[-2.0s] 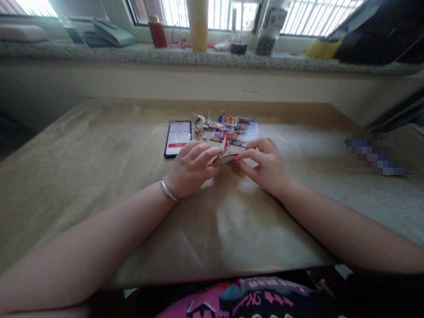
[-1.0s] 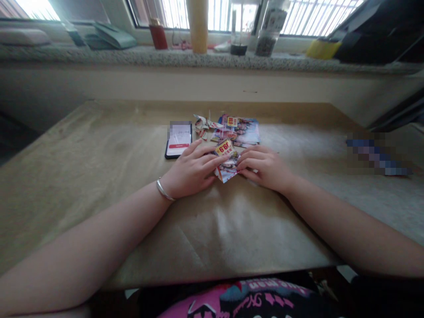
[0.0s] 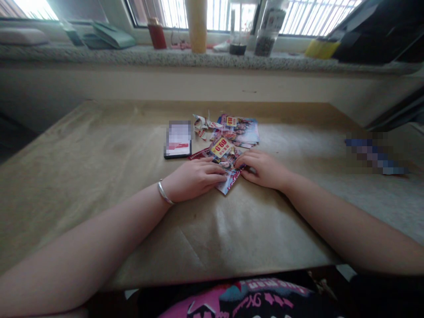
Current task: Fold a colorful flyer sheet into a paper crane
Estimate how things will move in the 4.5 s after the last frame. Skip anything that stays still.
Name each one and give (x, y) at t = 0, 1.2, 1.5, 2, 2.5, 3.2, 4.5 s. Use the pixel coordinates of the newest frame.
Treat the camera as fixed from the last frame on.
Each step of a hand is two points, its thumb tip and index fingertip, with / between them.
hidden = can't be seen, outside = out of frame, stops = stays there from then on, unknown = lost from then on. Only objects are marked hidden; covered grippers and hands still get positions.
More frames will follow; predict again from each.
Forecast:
left hand: (218, 183)/(228, 181) (221, 186)/(232, 180) (221, 186)/(232, 180) (225, 185)/(233, 179) (227, 187)/(232, 166) (224, 188)/(231, 149) (221, 172)/(220, 136)
right hand: (243, 172)/(236, 171) (241, 155)/(244, 158) (240, 160)/(239, 160) (238, 157)/(236, 157) (240, 155)/(242, 140) (232, 168)/(232, 144) (240, 159)/(237, 156)

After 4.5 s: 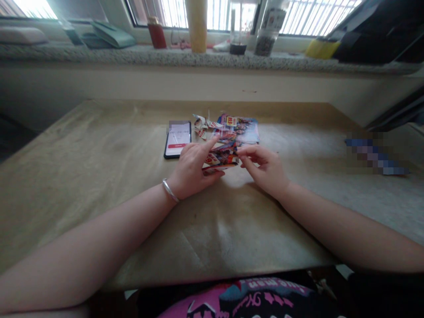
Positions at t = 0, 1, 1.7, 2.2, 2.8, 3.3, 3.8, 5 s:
left hand: (221, 172)/(220, 136) (224, 167)/(226, 159) (227, 167)/(224, 159) (224, 165)/(225, 165) (222, 163)/(222, 162) (221, 163)/(221, 161) (225, 166)/(221, 166) (226, 167)/(223, 170)
right hand: (240, 159)/(237, 156) (232, 165)/(231, 163) (234, 165)/(233, 164) (234, 165)/(235, 166) (235, 168)/(234, 167) (236, 165)/(237, 167) (234, 168)/(235, 169) (229, 170)/(229, 171)

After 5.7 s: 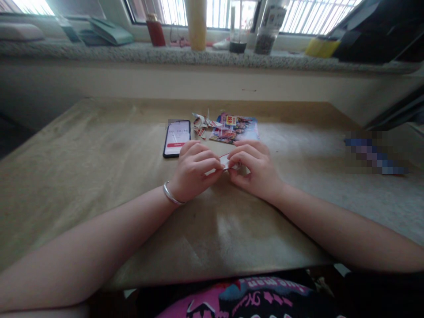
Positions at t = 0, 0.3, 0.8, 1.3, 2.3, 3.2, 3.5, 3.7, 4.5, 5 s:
partly folded colorful flyer sheet: (225, 162) (225, 164) (230, 158) (230, 154) (226, 151) (228, 156) (227, 157) (228, 157) (224, 153) (225, 154)
left hand: (225, 168)/(220, 172) (226, 168)/(219, 172) (216, 159)/(212, 163) (214, 159)/(209, 161) (218, 165)/(216, 168) (224, 169)/(219, 173) (223, 168)/(217, 172) (220, 167)/(216, 167) (212, 163)/(213, 161) (217, 167)/(222, 159)
right hand: (233, 168)/(232, 169) (233, 168)/(233, 167) (243, 162)/(243, 153) (245, 154)/(248, 155) (233, 168)/(232, 163) (235, 166)/(234, 169) (236, 165)/(236, 168) (236, 163)/(236, 167) (238, 159)/(235, 150) (239, 157)/(233, 148)

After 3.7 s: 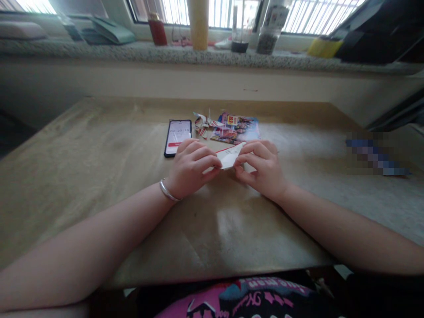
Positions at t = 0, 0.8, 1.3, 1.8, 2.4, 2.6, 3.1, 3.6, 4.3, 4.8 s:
partly folded colorful flyer sheet: (229, 156) (225, 153) (227, 154) (227, 161) (225, 166) (225, 166) (225, 159) stops
left hand: (222, 167)/(218, 167) (213, 163)/(214, 161) (218, 167)/(223, 159) (213, 171)/(226, 154) (216, 169)/(207, 171) (218, 174)/(213, 171) (221, 182)/(230, 175) (222, 181)/(231, 176) (221, 182)/(232, 174) (221, 184)/(230, 168)
right hand: (238, 163)/(237, 167) (239, 159)/(237, 150) (241, 156)/(234, 148) (243, 164)/(241, 165) (246, 176)/(242, 179) (243, 175)/(240, 176) (240, 165)/(239, 166) (240, 160)/(241, 160) (241, 154)/(239, 155) (237, 158)/(242, 152)

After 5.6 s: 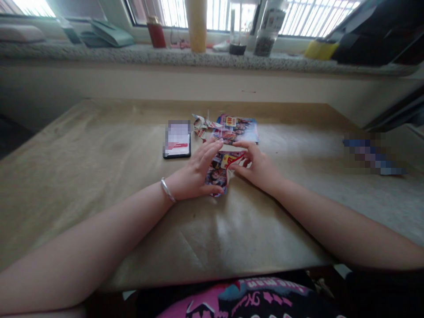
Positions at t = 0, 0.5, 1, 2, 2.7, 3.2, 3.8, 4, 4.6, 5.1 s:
left hand: (224, 192)/(226, 145) (221, 204)/(226, 146) (225, 194)/(225, 141) (224, 185)/(226, 142) (222, 189)/(223, 142) (222, 188)/(222, 142) (224, 187)/(226, 161) (223, 190)/(229, 165) (224, 189)/(226, 170) (223, 192)/(222, 142)
right hand: (231, 167)/(233, 147) (232, 165)/(233, 143) (228, 159)/(234, 155) (229, 159)/(236, 159) (230, 162)/(234, 165) (234, 154)/(237, 156) (232, 160)/(234, 150) (233, 157)/(232, 155) (235, 157)/(237, 160) (235, 153)/(238, 155)

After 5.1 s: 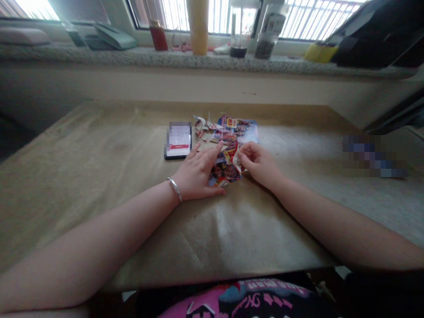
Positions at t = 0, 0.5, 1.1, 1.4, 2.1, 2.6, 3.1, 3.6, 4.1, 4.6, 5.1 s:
partly folded colorful flyer sheet: (227, 164) (229, 160) (226, 157) (225, 160) (226, 157) (227, 158) stops
left hand: (224, 193)/(223, 144) (217, 175)/(224, 140) (214, 165)/(223, 150) (222, 168)/(227, 151) (223, 165)/(224, 153) (221, 163)/(225, 159) (222, 163)/(221, 160) (221, 162)/(223, 160) (221, 163)/(220, 155) (222, 162)/(223, 158) (222, 162)/(223, 160)
right hand: (236, 155)/(239, 157) (239, 151)/(242, 154) (232, 165)/(230, 155) (232, 168)/(228, 159) (236, 161)/(234, 161) (235, 166)/(234, 166) (237, 164)/(237, 165) (234, 166)/(236, 162) (239, 163)/(235, 165) (238, 164)/(231, 166) (235, 165)/(231, 160)

